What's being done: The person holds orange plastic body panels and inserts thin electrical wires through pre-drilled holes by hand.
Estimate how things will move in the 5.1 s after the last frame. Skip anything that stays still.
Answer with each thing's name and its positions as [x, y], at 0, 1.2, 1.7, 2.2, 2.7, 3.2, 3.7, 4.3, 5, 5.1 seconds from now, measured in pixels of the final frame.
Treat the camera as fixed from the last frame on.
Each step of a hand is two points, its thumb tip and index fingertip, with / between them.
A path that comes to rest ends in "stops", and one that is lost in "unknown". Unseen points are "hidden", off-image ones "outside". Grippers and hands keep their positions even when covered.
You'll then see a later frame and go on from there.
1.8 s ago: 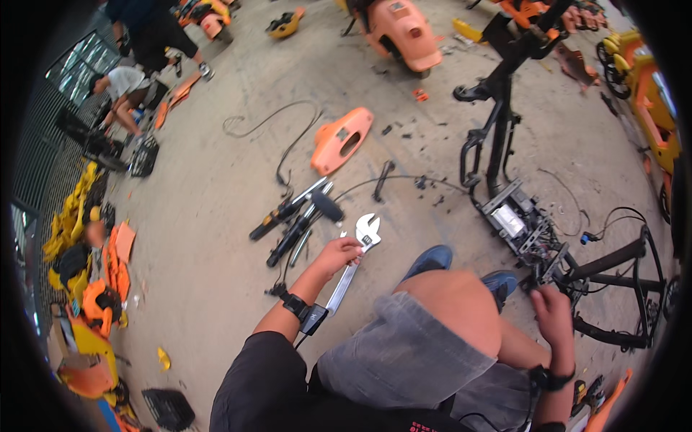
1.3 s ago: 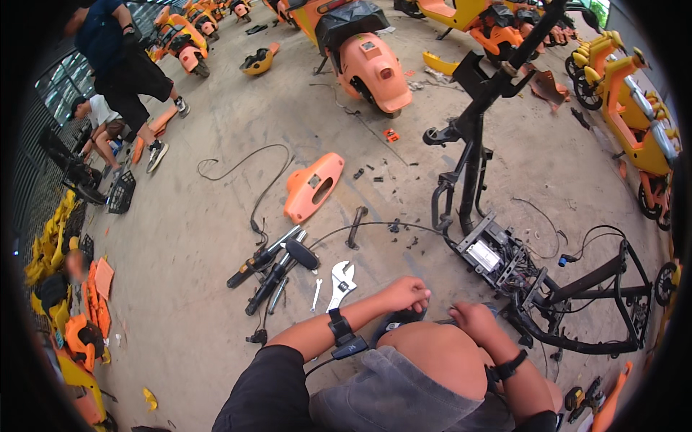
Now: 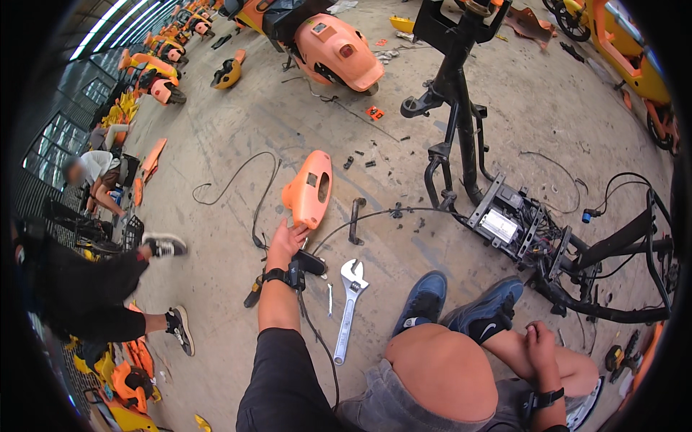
orange plastic handlebar cover panel: [309, 190] [325, 163] [605, 347] hidden hidden [594, 288] [587, 297] [605, 273] [634, 293] [638, 309]
black oval display module with cable: [310, 262] [310, 262] hidden hidden hidden [321, 256] [314, 246] [152, 179] [598, 318] [602, 350]
left hand: [284, 218]/[299, 222] [272, 205]/[288, 193] [485, 226]/[505, 194] unknown
right hand: [531, 328]/[530, 329] [552, 307]/[553, 306] unknown

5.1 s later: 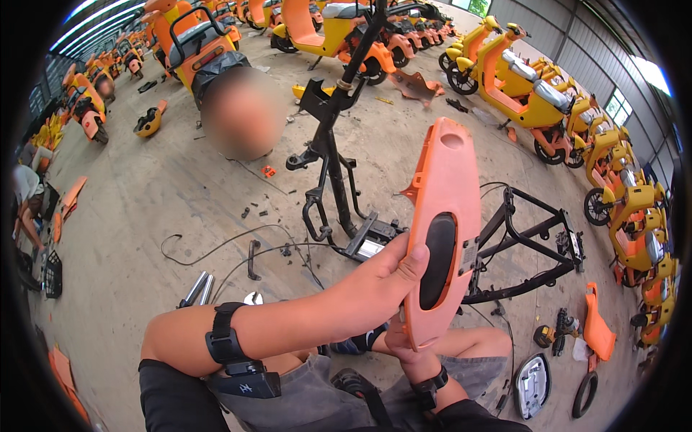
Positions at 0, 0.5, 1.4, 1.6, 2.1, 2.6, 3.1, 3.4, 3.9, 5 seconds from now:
orange plastic handlebar cover panel: [446, 221] [420, 231] [392, 237] [392, 233] [399, 241] [363, 229] [366, 232] [348, 272] [278, 163] [170, 162]
black oval display module with cable: [437, 260] [413, 260] [382, 254] [387, 241] [382, 255] [389, 252] [402, 253] [371, 225] [264, 129] [146, 148]
left hand: [430, 247]/[438, 241] [414, 271]/[415, 254] [391, 270]/[390, 249] [389, 253]/[389, 237] [375, 242]/[386, 243] [402, 275]/[397, 261] [394, 271]/[397, 247] [349, 242]/[357, 219] [239, 152]/[242, 137] [155, 177]/[153, 182]
right hand: [423, 301]/[422, 309] [394, 304]/[393, 313] [395, 285]/[369, 275] [405, 294]/[394, 285] [405, 315]/[425, 282] [379, 292]/[406, 258] [399, 279]/[409, 250] [387, 266]/[377, 232] [346, 183]/[334, 144] [239, 187]/[254, 186]

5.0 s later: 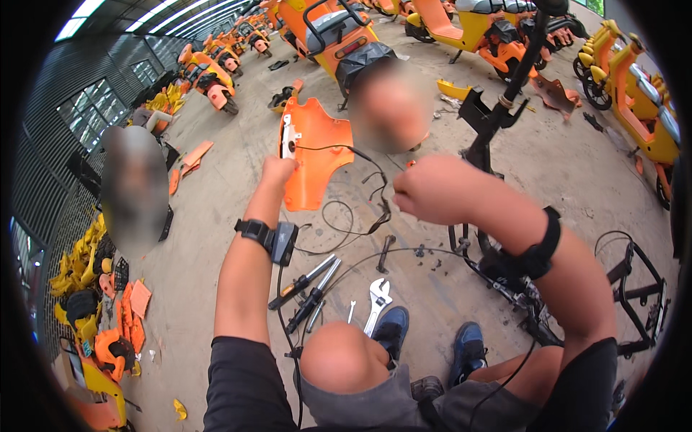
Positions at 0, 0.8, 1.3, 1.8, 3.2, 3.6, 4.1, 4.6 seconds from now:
orange plastic handlebar cover panel: [314, 152] [294, 185] [263, 189] [273, 188] [285, 201] [259, 209] [208, 249] [185, 268]
black oval display module with cable: [288, 137] [271, 207] [261, 220] [238, 197] [253, 207] [225, 212] [181, 255] [166, 289]
left hand: [296, 165]/[293, 169] [287, 202]/[286, 195] [257, 213]/[263, 207] [256, 220]/[234, 203] [271, 223]/[255, 204] [241, 232]/[218, 210] [201, 266]/[182, 255] [188, 285]/[179, 285]
right hand: [399, 203]/[413, 203] [390, 270]/[388, 268] [422, 242]/[422, 241] [334, 198]/[334, 204] [322, 216]/[323, 219] [374, 231]/[377, 239] [426, 197]/[425, 201] [437, 184]/[435, 188]

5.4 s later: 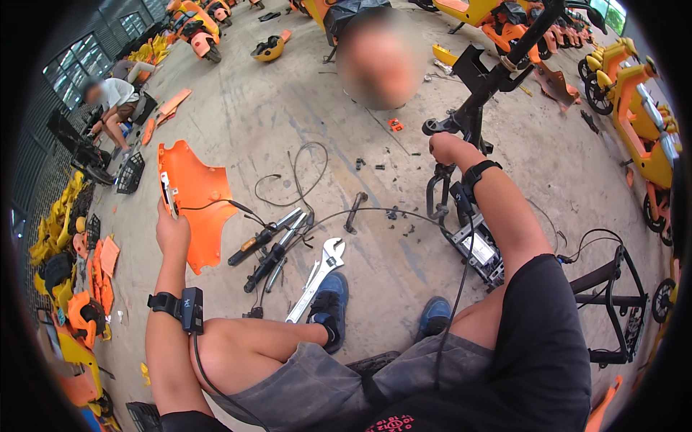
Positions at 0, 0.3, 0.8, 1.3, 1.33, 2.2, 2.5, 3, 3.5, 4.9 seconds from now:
orange plastic handlebar cover panel: [198, 201] [198, 203] [197, 200] [194, 204] [194, 204] [191, 203] [193, 203] [190, 193] [236, 179] [257, 182]
black oval display module with cable: [169, 195] [172, 198] [170, 195] [168, 196] [168, 196] [166, 196] [165, 197] [162, 192] [201, 167] [222, 178]
left hand: [177, 215]/[162, 193] [179, 216]/[165, 197] [181, 211]/[168, 197] [176, 213]/[163, 196] [176, 213]/[163, 196] [176, 210]/[163, 197] [176, 209]/[163, 196] [177, 209]/[168, 196] [205, 193]/[199, 169] [229, 199]/[224, 180]
right hand: [440, 155]/[438, 155] [441, 155]/[438, 154] [439, 153]/[438, 153] [438, 155]/[437, 156] [438, 155]/[437, 156] [440, 157]/[434, 154] [439, 157]/[434, 155] [438, 157]/[434, 154] [390, 166]/[388, 166] [408, 171]/[407, 173]

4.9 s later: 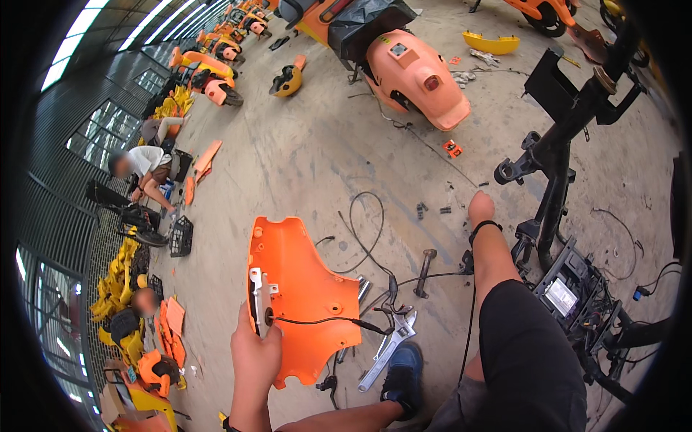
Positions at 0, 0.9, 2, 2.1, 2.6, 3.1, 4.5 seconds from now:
orange plastic handlebar cover panel: [302, 297] [328, 298] [465, 390] [464, 374] [485, 301] [481, 281] [488, 280]
black oval display module with cable: [258, 302] [290, 298] [428, 362] [430, 347] [459, 266] [465, 246] [484, 235]
left hand: [273, 326]/[262, 302] [288, 326]/[273, 292] [409, 396]/[403, 353] [413, 384]/[411, 341] [435, 303]/[442, 260] [437, 280]/[446, 236] [452, 276]/[460, 233]
right hand: [477, 200]/[476, 201] [440, 201]/[443, 199] outside/[505, 419] [507, 411]/[502, 390] [518, 273]/[514, 256] [499, 239]/[497, 233] [517, 221]/[509, 218]

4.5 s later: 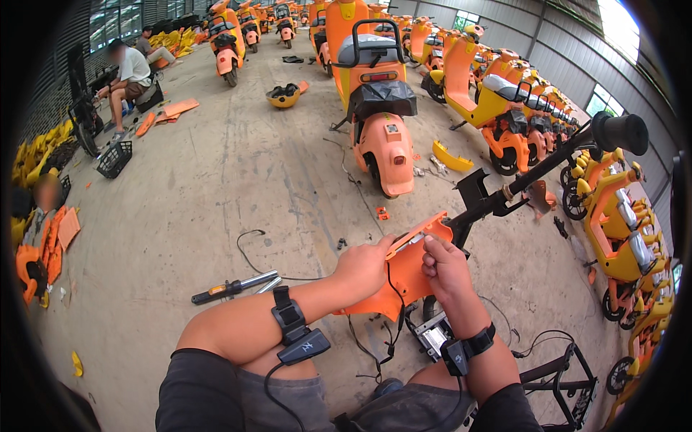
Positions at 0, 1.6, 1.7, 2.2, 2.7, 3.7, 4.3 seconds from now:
orange plastic handlebar cover panel: [400, 274] [391, 279] [395, 280] [399, 280] [402, 284] [397, 284] [389, 286]
left hand: [378, 264]/[390, 240] [374, 264]/[386, 240] [379, 265]/[390, 244] [380, 268]/[389, 248] [382, 272]/[391, 250] [381, 271]/[387, 256] [375, 270]/[386, 253]

